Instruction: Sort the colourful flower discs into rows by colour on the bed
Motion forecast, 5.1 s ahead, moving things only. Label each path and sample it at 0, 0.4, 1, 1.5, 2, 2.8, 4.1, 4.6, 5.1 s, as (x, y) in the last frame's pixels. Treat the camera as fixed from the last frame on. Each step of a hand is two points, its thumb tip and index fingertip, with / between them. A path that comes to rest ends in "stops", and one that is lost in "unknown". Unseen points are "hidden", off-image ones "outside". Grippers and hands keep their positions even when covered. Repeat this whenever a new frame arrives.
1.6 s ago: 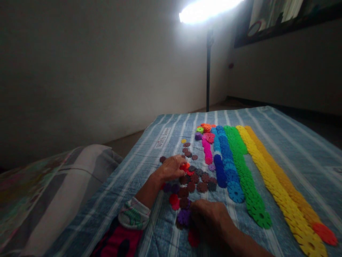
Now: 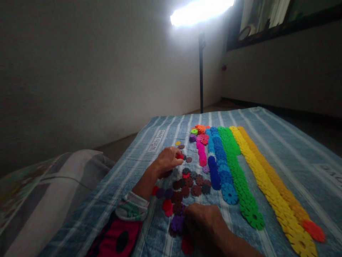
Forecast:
red flower disc: (181, 156) (192, 149) (206, 139) stops
red flower disc: hidden hidden hidden hidden hidden hidden (187, 193) (188, 194) (190, 186)
left hand: (182, 161)/(181, 160) (204, 139)/(203, 137) (192, 143)/(193, 143) (180, 175)/(181, 176) (188, 176)/(185, 176) (183, 172)/(176, 179) (183, 172)/(183, 174) (187, 192)/(188, 191) (187, 196)/(194, 191)
right hand: (191, 219)/(189, 223) (188, 222)/(185, 222) (189, 221)/(186, 221) (191, 219)/(189, 224) (192, 219)/(190, 226) (195, 217)/(192, 225) (185, 217)/(187, 207) (193, 208)/(193, 212) (201, 201)/(197, 205)

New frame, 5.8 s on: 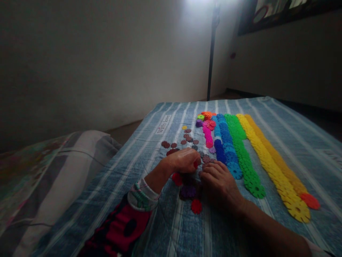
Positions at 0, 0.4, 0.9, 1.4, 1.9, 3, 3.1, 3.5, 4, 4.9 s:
red flower disc: (197, 163) (191, 156) (188, 152) (184, 146) (185, 145) (186, 144) (185, 144) (185, 144) (185, 144) (191, 146)
red flower disc: (197, 206) (197, 206) (197, 207) (197, 208) (194, 197) hidden hidden hidden hidden hidden
red flower disc: (177, 178) (177, 178) (177, 178) (177, 178) (177, 178) (177, 181) (177, 181) (179, 181) (181, 183) (200, 149)
left hand: (193, 168)/(195, 169) (188, 161)/(190, 159) (186, 157)/(187, 157) (183, 149)/(184, 149) (184, 147)/(185, 146) (185, 147)/(186, 146) (185, 147)/(186, 146) (185, 147)/(186, 146) (185, 147)/(186, 146) (193, 150)/(193, 150)
right hand: (203, 178)/(199, 180) (195, 195)/(196, 195) (191, 215)/(193, 209) (194, 215)/(194, 207) (191, 201)/(190, 196) (175, 185)/(175, 180) (175, 183)/(175, 180) (179, 185)/(178, 182) (181, 189)/(180, 183) (197, 151)/(199, 149)

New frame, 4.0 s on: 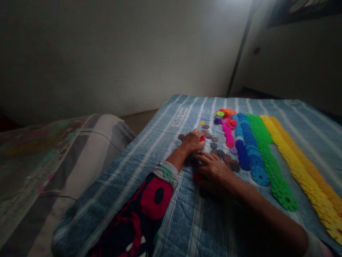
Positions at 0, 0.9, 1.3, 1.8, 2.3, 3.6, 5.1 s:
red flower disc: (202, 138) (211, 141) hidden hidden hidden hidden hidden
red flower disc: (198, 177) (223, 146) (218, 144) (215, 142) (215, 145) hidden hidden
left hand: (202, 141)/(202, 140) (212, 146)/(212, 145) (219, 152)/(223, 148) (215, 148)/(223, 146) (216, 149)/(220, 142) (215, 154)/(224, 145) (194, 132)/(195, 132)
right hand: (198, 183)/(198, 176) (220, 147)/(221, 145) (217, 149)/(219, 148) (214, 149)/(214, 147) (214, 150)/(213, 150) (213, 151)/(209, 147) (229, 119)/(231, 122)

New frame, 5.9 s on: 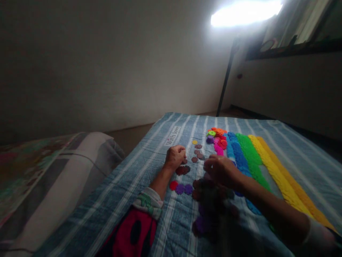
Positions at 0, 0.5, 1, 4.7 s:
red flower disc: (174, 186) (180, 176) (186, 167) hidden
yellow flower disc: (195, 142) (195, 142) (195, 142) (303, 210)
left hand: (184, 151)/(187, 151) (174, 147)/(176, 147) (175, 148)/(177, 148) (303, 209)/(308, 208)
right hand: (207, 167)/(208, 172) (175, 185)/(176, 189) (188, 162)/(188, 166) (191, 241)/(200, 250)

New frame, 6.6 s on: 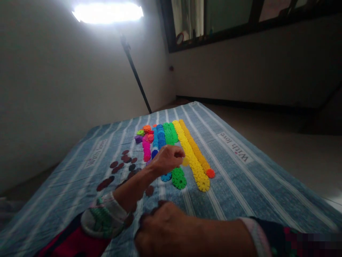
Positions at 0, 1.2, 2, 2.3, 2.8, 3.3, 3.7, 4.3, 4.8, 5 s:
yellow flower disc: (185, 161) (213, 175) (196, 164) (210, 174) (212, 174) hidden hidden hidden hidden hidden
orange flower disc: (211, 173) (219, 163) (212, 174) (217, 166) (218, 166) (205, 171) (168, 143) (146, 131) hidden hidden
left hand: (182, 161)/(184, 161) (209, 173)/(214, 175) (191, 163)/(196, 164) (203, 169)/(208, 171) (202, 165)/(205, 168) (148, 169)/(151, 173) (102, 170)/(106, 172) (102, 173)/(105, 172) (103, 174)/(107, 172) (104, 173)/(109, 171)
right hand: (157, 234)/(157, 234) (218, 166)/(216, 164) (213, 176)/(215, 177) (216, 169)/(218, 171) (216, 168)/(217, 169) (204, 176)/(205, 177) (168, 145)/(170, 146) (146, 131)/(148, 131) (141, 141)/(146, 144) (132, 175)/(136, 179)

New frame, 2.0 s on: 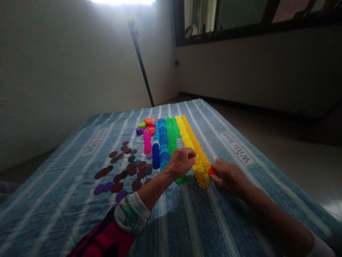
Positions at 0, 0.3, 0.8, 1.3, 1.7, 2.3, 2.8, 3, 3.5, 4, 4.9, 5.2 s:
yellow flower disc: (197, 160) (210, 171) (212, 172) hidden hidden hidden hidden hidden hidden hidden hidden hidden
orange flower disc: (212, 171) (218, 164) (219, 164) (205, 168) (169, 137) (148, 123) hidden hidden hidden hidden hidden hidden
left hand: (192, 159)/(197, 161) (204, 166)/(209, 168) (203, 162)/(206, 165) (148, 162)/(151, 165) (101, 159)/(105, 160) (100, 161)/(104, 161) (101, 162)/(105, 161) (102, 162)/(107, 160) (109, 160)/(112, 161) (111, 160)/(115, 161) stops
right hand: (213, 174)/(215, 175) (217, 167)/(218, 170) (217, 166)/(218, 168) (205, 173)/(205, 174) (169, 139)/(171, 140) (148, 123)/(149, 124) (142, 133)/(147, 137) (132, 165)/(135, 170) (141, 195)/(146, 202) (133, 203)/(139, 204) (132, 217)/(131, 214) (128, 222)/(126, 217)

